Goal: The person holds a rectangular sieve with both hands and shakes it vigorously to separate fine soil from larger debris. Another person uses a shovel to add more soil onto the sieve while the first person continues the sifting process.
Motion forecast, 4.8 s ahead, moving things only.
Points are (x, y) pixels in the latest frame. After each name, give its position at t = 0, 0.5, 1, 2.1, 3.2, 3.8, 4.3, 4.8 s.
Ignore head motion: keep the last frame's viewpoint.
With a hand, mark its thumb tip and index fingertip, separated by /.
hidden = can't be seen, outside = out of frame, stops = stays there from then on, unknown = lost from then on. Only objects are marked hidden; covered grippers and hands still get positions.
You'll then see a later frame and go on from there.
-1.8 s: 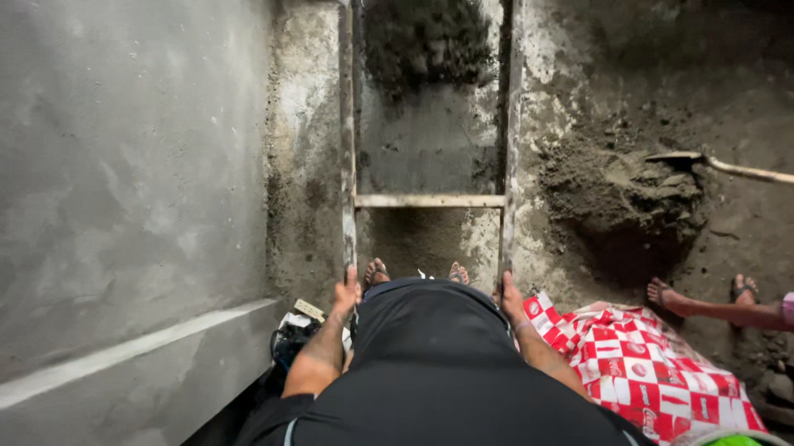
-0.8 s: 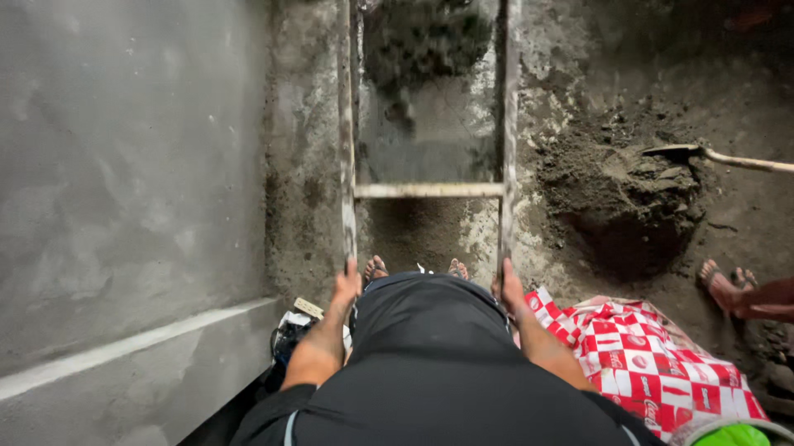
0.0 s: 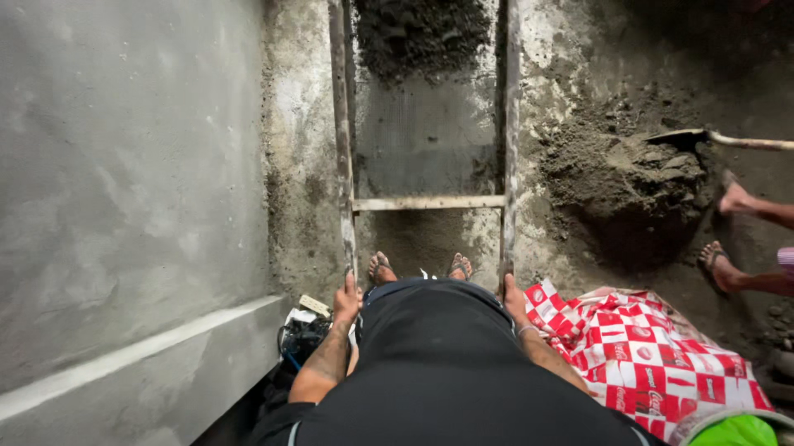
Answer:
wooden-framed rectangular mesh sieve: (428, 105) (433, 59) (425, 105) (424, 95) (427, 79) (430, 116) (433, 63) (430, 107)
left hand: (353, 268)/(369, 291) (351, 114)/(360, 156) (361, 265)/(371, 293) (360, 256)/(366, 291) (360, 194)/(369, 217) (365, 271)/(369, 304) (360, 121)/(364, 162) (363, 275)/(371, 306)
right hand: (498, 272)/(498, 269) (541, 101)/(522, 128) (504, 264)/(486, 293) (507, 252)/(490, 294) (514, 181)/(500, 213) (506, 269)/(493, 297) (531, 111)/(522, 139) (495, 283)/(501, 276)

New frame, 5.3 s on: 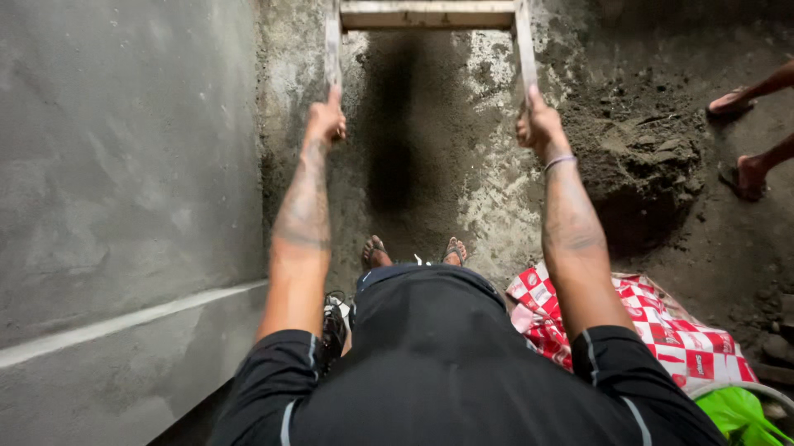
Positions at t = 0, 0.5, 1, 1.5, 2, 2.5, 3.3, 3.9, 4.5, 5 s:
wooden-framed rectangular mesh sieve: (428, 12) (424, 67) (425, 21) (419, 74) (425, 37) (415, 67) (401, 22) (307, 28) outside (400, 25)
left hand: (341, 80)/(351, 120) (354, 242)/(368, 275) (329, 84)/(351, 122) (350, 239)/(364, 267) (337, 114)/(362, 161) (345, 227)/(360, 269) (327, 146)/(341, 177) (233, 163)/(246, 185) (537, 168)/(518, 169) (333, 178)/(324, 192)
right hand: (532, 74)/(515, 106) (498, 246)/(484, 268) (517, 100)/(505, 139) (497, 240)/(484, 267) (533, 114)/(519, 141) (495, 228)/(479, 258) (462, 160)/(465, 184) (375, 196)/(392, 203) (654, 179)/(653, 200) (440, 212)/(450, 215)

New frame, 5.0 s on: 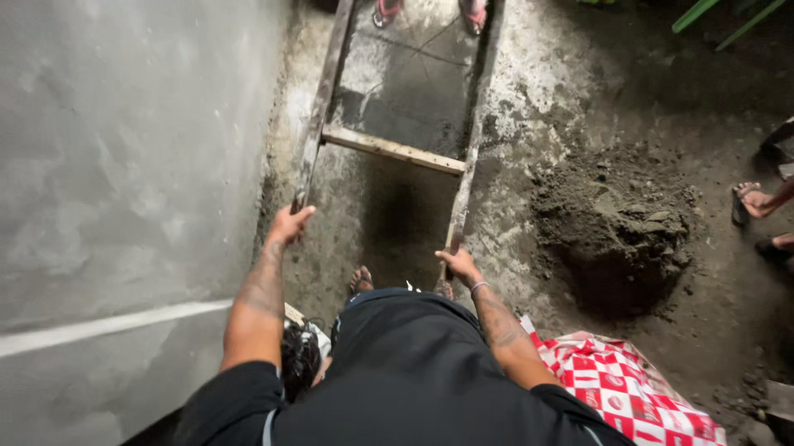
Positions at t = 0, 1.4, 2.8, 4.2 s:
wooden-framed rectangular mesh sieve: (407, 77) (424, 91) (424, 88) (423, 95)
left hand: (324, 207)/(313, 220) (364, 220)/(357, 234) (364, 216)/(357, 229) (360, 224)/(352, 239)
right hand: (425, 253)/(435, 257) (479, 248)/(483, 252) (481, 238)/(486, 244) (469, 246)/(477, 253)

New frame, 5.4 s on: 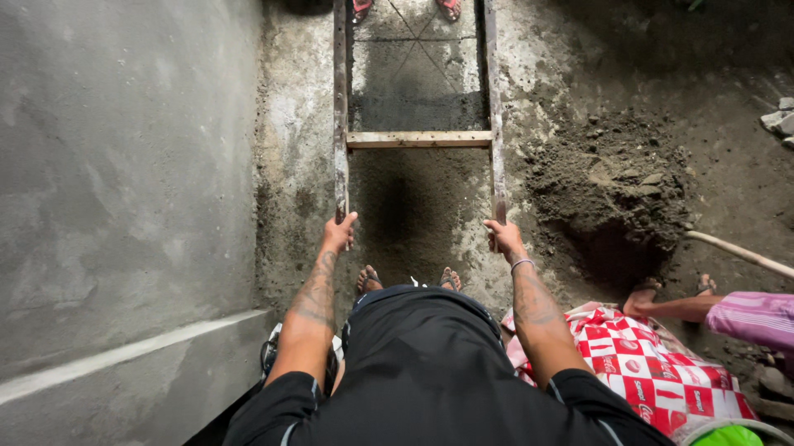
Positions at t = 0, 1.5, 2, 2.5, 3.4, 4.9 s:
wooden-framed rectangular mesh sieve: (417, 72) (416, 70) (415, 73) (409, 76) (416, 60) (420, 15)
left hand: (365, 208)/(357, 221) (366, 204)/(359, 217) (365, 207)/(358, 220) (350, 218)/(351, 237) (346, 183)/(351, 204) (355, 141)/(340, 159)
right hand: (477, 219)/(484, 225) (477, 216)/(484, 222) (477, 217)/(484, 225) (472, 229)/(481, 238) (511, 170)/(493, 202) (501, 144)/(491, 174)

